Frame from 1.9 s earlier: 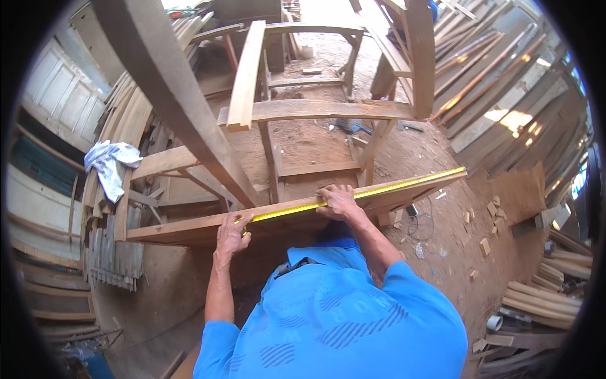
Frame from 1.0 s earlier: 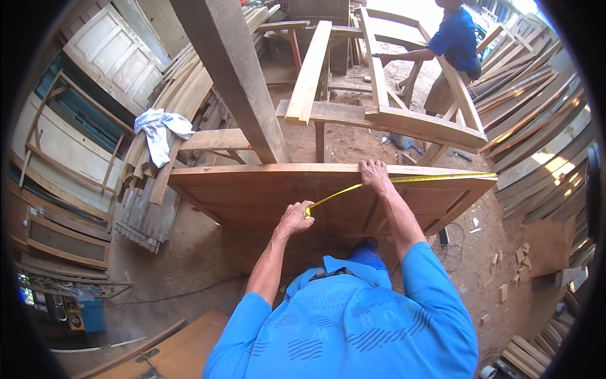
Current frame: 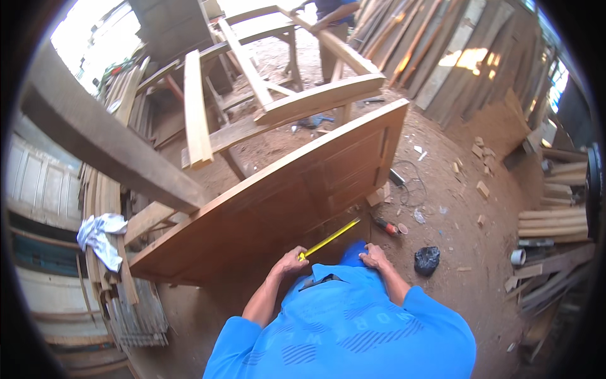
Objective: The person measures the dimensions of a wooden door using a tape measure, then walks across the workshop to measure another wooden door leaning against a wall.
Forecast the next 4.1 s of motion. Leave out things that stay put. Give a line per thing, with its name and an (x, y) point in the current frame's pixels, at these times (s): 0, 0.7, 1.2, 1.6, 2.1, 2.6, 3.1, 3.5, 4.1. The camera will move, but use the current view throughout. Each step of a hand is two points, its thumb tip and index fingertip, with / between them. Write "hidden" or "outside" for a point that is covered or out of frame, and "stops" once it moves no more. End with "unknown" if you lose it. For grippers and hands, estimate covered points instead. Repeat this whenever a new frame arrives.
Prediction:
yellow and black tape measure: (302, 256) (367, 231) hidden hidden hidden hidden hidden hidden (528, 165)
left hand: (307, 262)/(305, 252) (366, 241)/(368, 237) (401, 225)/(404, 227) (435, 188)/(436, 189) (472, 181)/(470, 182) (489, 186)/(484, 186) (525, 179)/(522, 179) (520, 178)/(518, 179) (530, 167)/(528, 168)
right hand: (360, 255)/(366, 247) (422, 272)/(421, 277) (455, 267)/(452, 267) (465, 262)/(463, 264) (486, 250)/(483, 255) (539, 191)/(537, 192) (522, 236)/(521, 238) (535, 223)/(533, 225) (545, 197)/(545, 199)

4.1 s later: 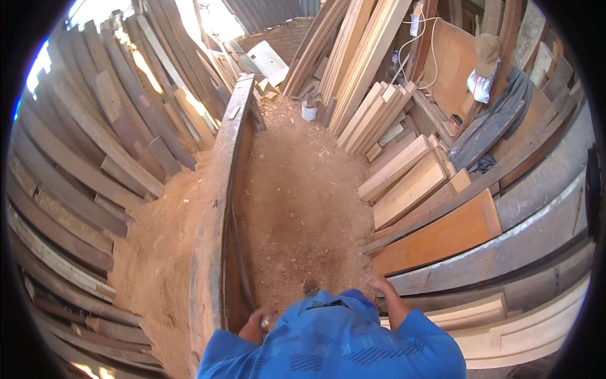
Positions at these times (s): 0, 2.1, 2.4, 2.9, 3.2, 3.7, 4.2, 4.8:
yellow and black tape measure: (266, 322) (279, 113) (283, 108) (287, 106) (288, 106) (285, 103) (293, 105) hidden
wooden mallet: hidden hidden hidden hidden (309, 100) (309, 106) (295, 97) (293, 105)
left hand: (275, 310)/(275, 308) (284, 112)/(281, 116) (287, 105)/(284, 111) (289, 105)/(287, 106) (291, 106)/(290, 107) (289, 104)/(288, 104) (297, 103)/(297, 107) (294, 109)/(295, 114)
right hand: (365, 282)/(367, 283) (326, 98)/(327, 101) (324, 95)/(325, 98) (318, 95)/(320, 98) (309, 102)/(313, 104) (308, 110)/(314, 111) (298, 101)/(300, 103) (312, 117)/(312, 120)

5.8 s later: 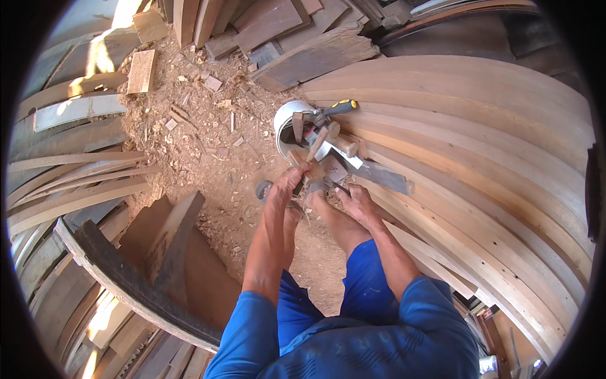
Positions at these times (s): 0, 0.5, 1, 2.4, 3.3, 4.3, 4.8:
yellow and black tape measure: (297, 187) hidden hidden (292, 178) (282, 243) (288, 241) (290, 240)
wooden mallet: (307, 163) (300, 153) (300, 153) (305, 152) (296, 227) (303, 232) (305, 231)
left hand: (311, 162)/(309, 172) (291, 180)/(292, 184) (294, 215)/(296, 220) (290, 148)/(302, 160) (291, 233)/(295, 231) (302, 238)/(306, 233) (305, 240)/(307, 232)
right hand: (339, 192)/(345, 197) (343, 186)/(341, 187) (306, 169)/(314, 151) (330, 172)/(340, 159) (302, 127)/(302, 108) (304, 135)/(306, 128) (310, 139)/(313, 137)

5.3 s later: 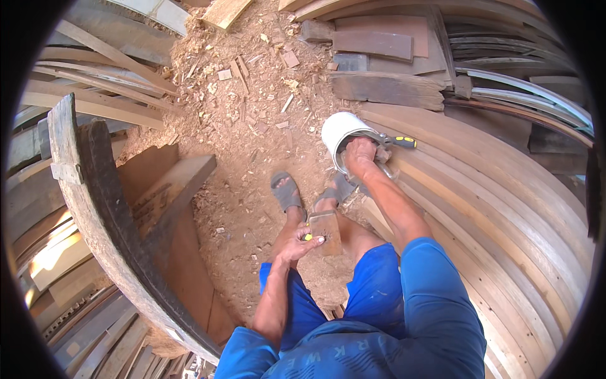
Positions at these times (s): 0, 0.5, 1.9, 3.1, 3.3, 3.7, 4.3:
yellow and black tape measure: (307, 237) (308, 236) (275, 277) outside outside outside (296, 375)
wooden mallet: (325, 233) (326, 233) (282, 255) outside outside outside (288, 375)
red-handled pliers: hidden hidden (393, 195) (285, 348) (270, 363) (244, 361) (234, 355)
left hand: (323, 240)/(323, 233) (325, 239)/(324, 233) (275, 262)/(286, 252) outside outside outside/(278, 376) outside/(290, 371)
right hand: (352, 155)/(355, 154) (358, 151)/(362, 146) (402, 215)/(401, 219) (274, 367)/(270, 359) (263, 366)/(262, 359) (251, 361)/(250, 358) (237, 356)/(233, 350)

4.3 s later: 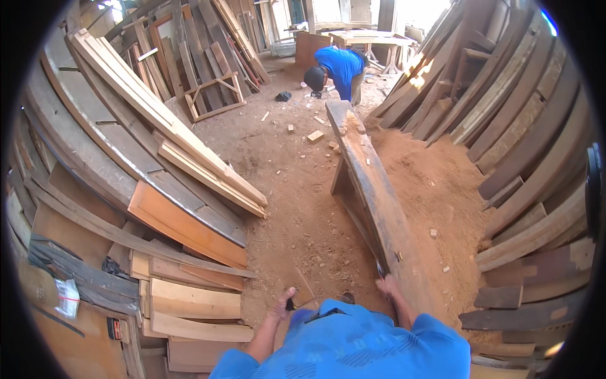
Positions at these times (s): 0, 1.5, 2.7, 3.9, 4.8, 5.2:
yellow and black tape measure: (290, 304) (265, 128) (263, 72) (270, 48) (281, 43) (289, 39)
wooden mallet: (299, 287) (271, 122) (267, 69) (274, 46) (286, 42) (293, 38)
red-handled pliers: (382, 272) (336, 110) hidden (304, 76) (302, 37) (323, 33)
left hand: (291, 289)/(297, 286) (267, 120)/(272, 125) (264, 67)/(267, 71) (272, 45)/(274, 47) (284, 41)/(285, 43) (291, 37)/(293, 39)
right hand: (378, 282)/(383, 286) (334, 115)/(341, 120) (305, 100)/(308, 102) (300, 78)/(303, 81) (301, 38)/(303, 40) (322, 34)/(324, 35)

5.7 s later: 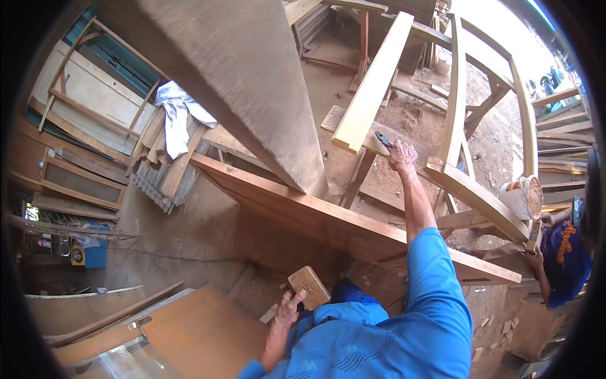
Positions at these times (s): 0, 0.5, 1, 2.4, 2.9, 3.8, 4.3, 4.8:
yellow and black tape measure: hidden hidden hidden (235, 161) (243, 158) (231, 161) (285, 247) (310, 247)
wooden mallet: (309, 287) (315, 261) (306, 238) (237, 142) (239, 139) stops
thin dark metal tool: hidden hidden (325, 224) (328, 243) (320, 241) (321, 242) (299, 237) (315, 242)
left hand: (302, 293)/(308, 288) (310, 268)/(316, 264) (304, 241)/(314, 235) (234, 139)/(236, 149) (247, 139)/(245, 147) (226, 145)/(229, 151) (289, 233)/(296, 236) (310, 237)/(313, 242)
right hand: (392, 151)/(396, 148) (350, 203)/(353, 202) (310, 233)/(309, 229) (321, 247)/(322, 253) (313, 246)/(316, 253) (315, 247)/(318, 254) (290, 242)/(292, 246) (298, 250)/(314, 250)

